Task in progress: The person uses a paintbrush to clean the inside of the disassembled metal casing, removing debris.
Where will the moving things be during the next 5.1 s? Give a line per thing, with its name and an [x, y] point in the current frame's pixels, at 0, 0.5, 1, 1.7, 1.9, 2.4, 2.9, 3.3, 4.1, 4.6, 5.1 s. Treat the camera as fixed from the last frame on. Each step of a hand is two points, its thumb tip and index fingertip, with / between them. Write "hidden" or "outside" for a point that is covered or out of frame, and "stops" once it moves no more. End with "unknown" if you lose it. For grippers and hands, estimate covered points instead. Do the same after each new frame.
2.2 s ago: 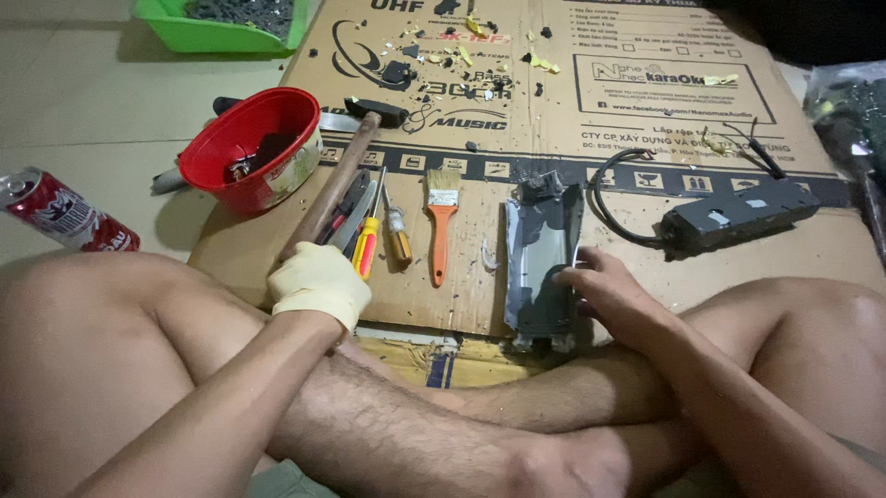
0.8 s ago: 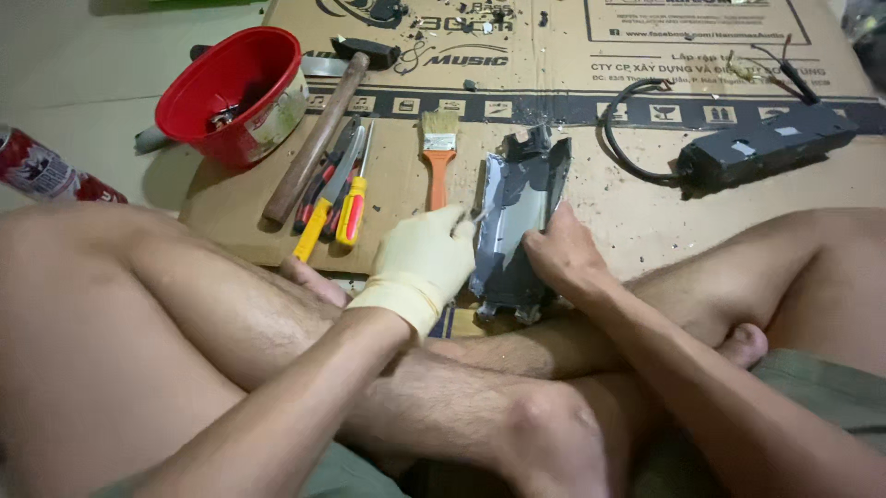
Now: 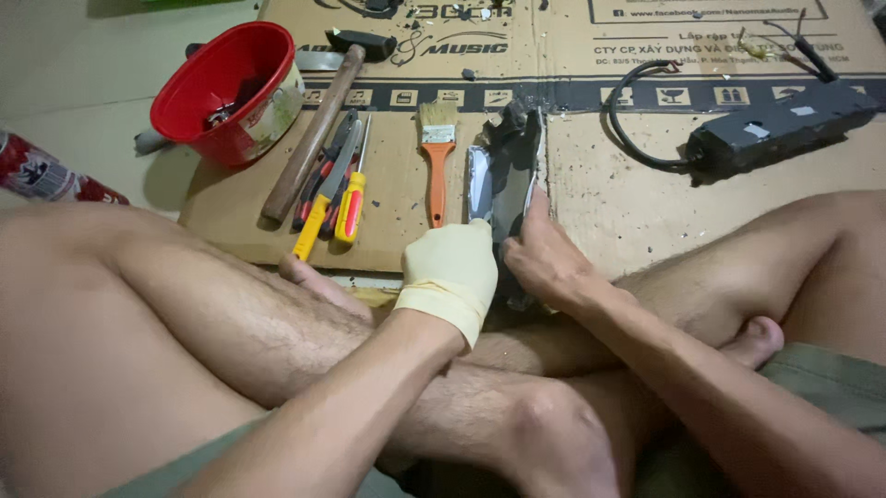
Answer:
open gray metal casing: [509, 208] [502, 204] [506, 191] [521, 183] [507, 204] [501, 200] [507, 193] [517, 196] [498, 200] [479, 213] [481, 227]
small amber-handled screwdriver: hidden hidden hidden hidden hidden hidden hidden [464, 201] hidden hidden [434, 223]
left hand: [464, 241]/[473, 244] [469, 224]/[477, 226] [481, 215]/[490, 216] [491, 178]/[492, 177] [479, 170]/[475, 161] [463, 233]/[476, 240] [471, 219]/[479, 228] [453, 210]/[459, 224] [459, 224]/[463, 229] [439, 236]/[438, 243] [421, 230]/[423, 244]
right hand: [507, 247]/[531, 191] [493, 231]/[505, 218] [490, 228]/[514, 215] [502, 234]/[518, 219] [503, 233]/[518, 219] [498, 235]/[517, 219] [505, 231]/[520, 216] [530, 245]/[542, 218] [517, 248]/[524, 233] [490, 259]/[521, 181] [501, 274]/[513, 186]

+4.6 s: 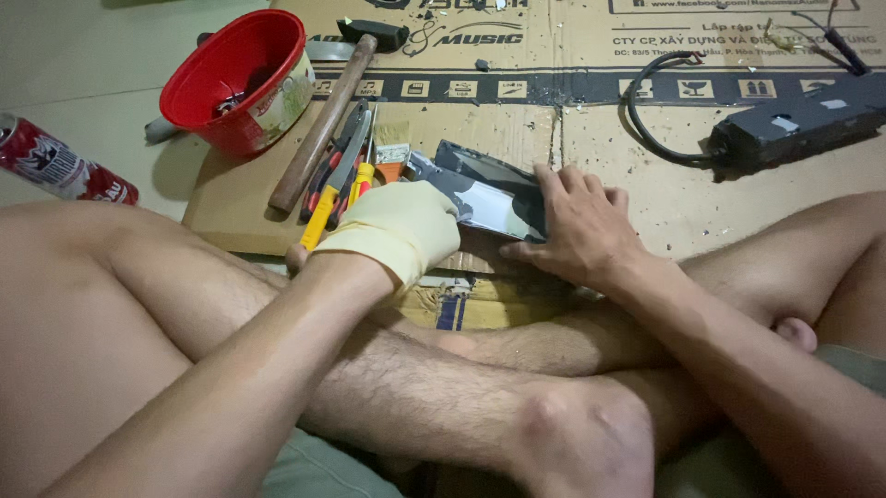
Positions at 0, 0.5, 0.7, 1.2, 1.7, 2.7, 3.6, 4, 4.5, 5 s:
open gray metal casing: [491, 202] [493, 217] [501, 192] [519, 187] [528, 194] [538, 193] [526, 195] [540, 183] [539, 177] [547, 167]
small amber-handled screwdriver: hidden [445, 212] hidden hidden hidden hidden [428, 133] [446, 206] stops
wooden-handled hammer: [328, 116] [328, 116] [328, 116] [328, 116] [328, 116] [328, 116] [328, 116] [329, 107] [355, 56] [355, 56]
left hand: [451, 221]/[449, 231] [431, 215]/[433, 231] [429, 228]/[428, 244] [468, 222]/[468, 225] [490, 224]/[498, 223] [515, 172]/[512, 171] [431, 144]/[429, 150] [346, 165]/[348, 176] [366, 178]/[347, 191] [395, 188]/[387, 177]
right hand: [502, 248]/[536, 170] [513, 266]/[527, 175] [568, 201]/[590, 140] [524, 211]/[553, 191] [539, 214]/[548, 206] [530, 211]/[546, 200] [521, 218]/[548, 202] [577, 184]/[576, 168] [528, 186]/[522, 180] [536, 211]/[528, 189]

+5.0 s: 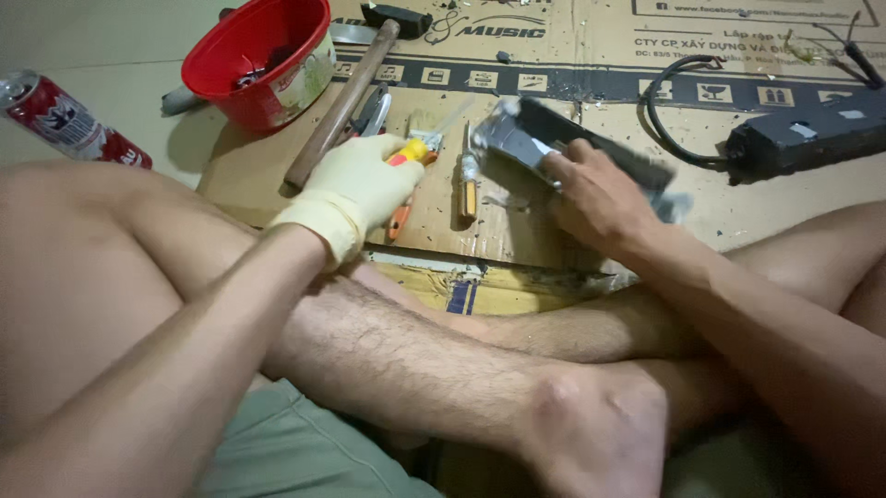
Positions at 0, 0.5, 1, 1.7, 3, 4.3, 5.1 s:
yellow and red screwdriver: [413, 151] [450, 105] [504, 79] [514, 86] [511, 97] [512, 101] [483, 113]
left hand: [423, 167]/[413, 157] [438, 146]/[399, 155] [439, 131]/[418, 148] [438, 138]/[423, 153] [452, 141]/[436, 158] [447, 137]/[425, 149] [442, 145]/[415, 156]
right hand: [556, 203]/[549, 181] [522, 194]/[514, 183] [521, 188]/[512, 186] stops

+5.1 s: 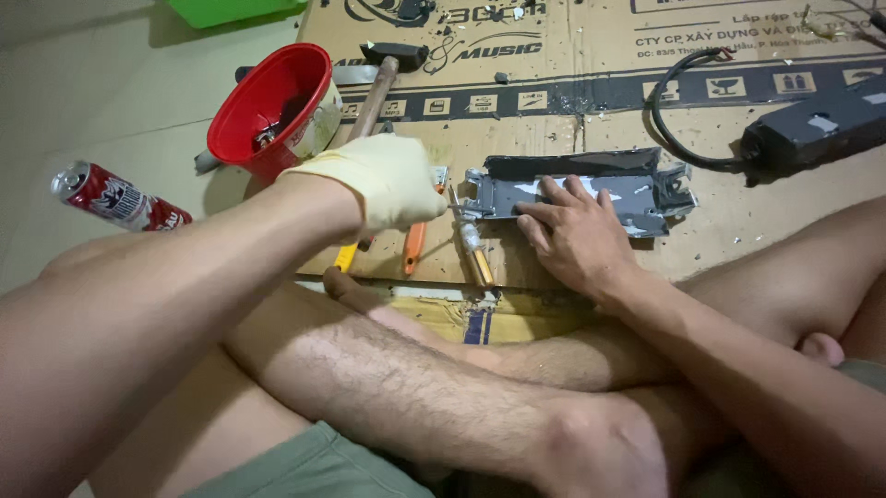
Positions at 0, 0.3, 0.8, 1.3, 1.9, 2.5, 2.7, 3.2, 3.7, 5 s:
yellow and red screwdriver: [451, 206] [446, 206] [437, 206] [445, 210] [458, 190] [471, 170] [475, 163] [464, 167] [453, 171] hidden
left hand: [438, 195]/[414, 206] [449, 202]/[438, 203] [425, 212]/[410, 225] [430, 209]/[421, 227] [487, 182]/[480, 183] [471, 169]/[458, 179] [455, 146]/[464, 143] [450, 213]/[438, 202] [428, 178]/[439, 158] [469, 128]/[468, 137]
right hand: [522, 218]/[513, 216] [522, 219]/[514, 215] [524, 220]/[516, 217] [523, 220]/[515, 216] [521, 221]/[517, 216] [522, 219]/[514, 215] [521, 216]/[515, 216] [520, 215]/[515, 214] [522, 213]/[515, 214] [470, 189]/[479, 200]

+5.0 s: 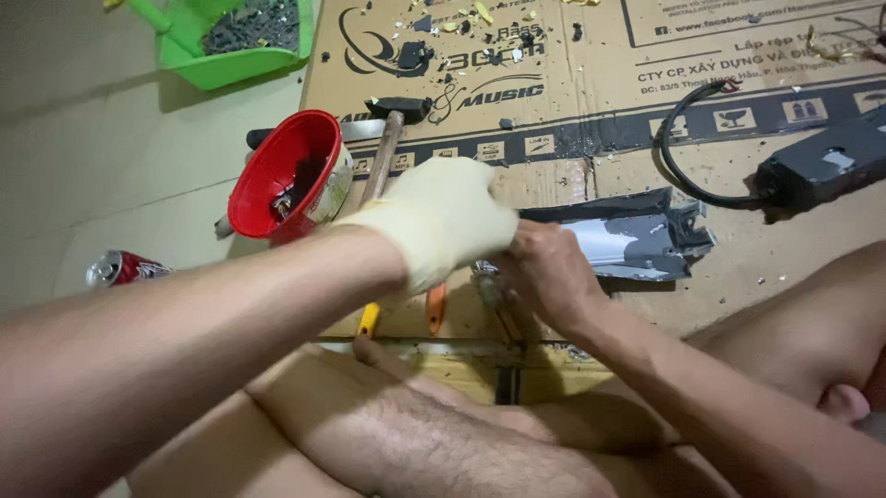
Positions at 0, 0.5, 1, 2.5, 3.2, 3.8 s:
yellow and red screwdriver: hidden [497, 245] [481, 224] [484, 198] [489, 197] [520, 192]
left hand: [486, 213]/[485, 218] [507, 203]/[475, 206] [503, 183]/[461, 190] [501, 199]/[490, 188] [503, 213]/[487, 188] [526, 220]/[518, 187]
right hand: [489, 257]/[499, 267] [492, 250]/[492, 259] [485, 251]/[489, 248] [484, 256]/[484, 250] [490, 251]/[487, 248] [505, 254]/[502, 244]

